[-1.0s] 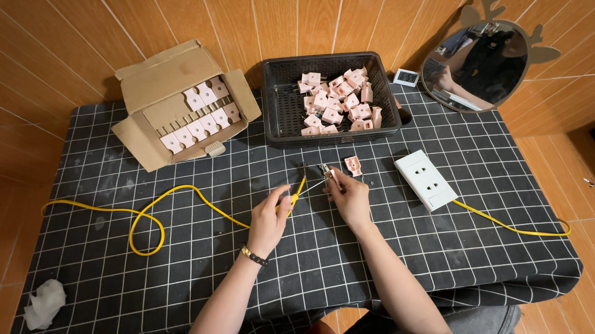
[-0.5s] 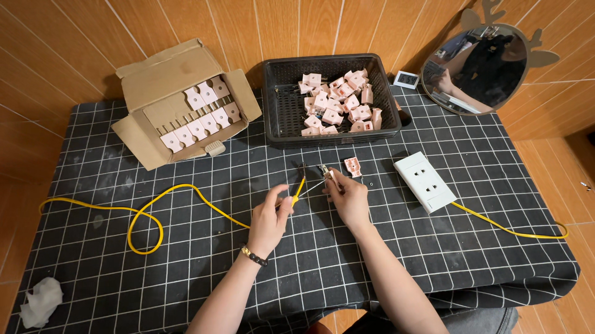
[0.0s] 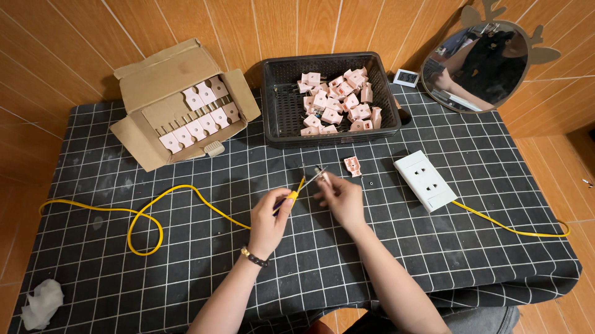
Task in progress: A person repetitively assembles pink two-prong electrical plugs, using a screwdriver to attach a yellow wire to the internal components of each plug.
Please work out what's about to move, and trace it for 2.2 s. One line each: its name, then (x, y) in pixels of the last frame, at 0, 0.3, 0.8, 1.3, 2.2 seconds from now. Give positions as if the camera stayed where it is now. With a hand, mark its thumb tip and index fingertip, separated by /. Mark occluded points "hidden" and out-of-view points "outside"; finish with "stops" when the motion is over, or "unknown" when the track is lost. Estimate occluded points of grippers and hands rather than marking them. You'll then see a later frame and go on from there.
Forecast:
yellow and blue screwdriver: (294, 194) (295, 196) (295, 198) (292, 198) (266, 188)
pink plug body with metal prong: (324, 177) (334, 173) (333, 172) (329, 174) (394, 185)
left hand: (291, 197)/(289, 190) (297, 200)/(295, 192) (296, 201)/(295, 198) (287, 197)/(290, 195) (267, 192)/(265, 186)
right hand: (319, 183)/(319, 174) (327, 176)/(330, 166) (328, 177)/(329, 165) (329, 182)/(329, 167) (394, 179)/(390, 179)

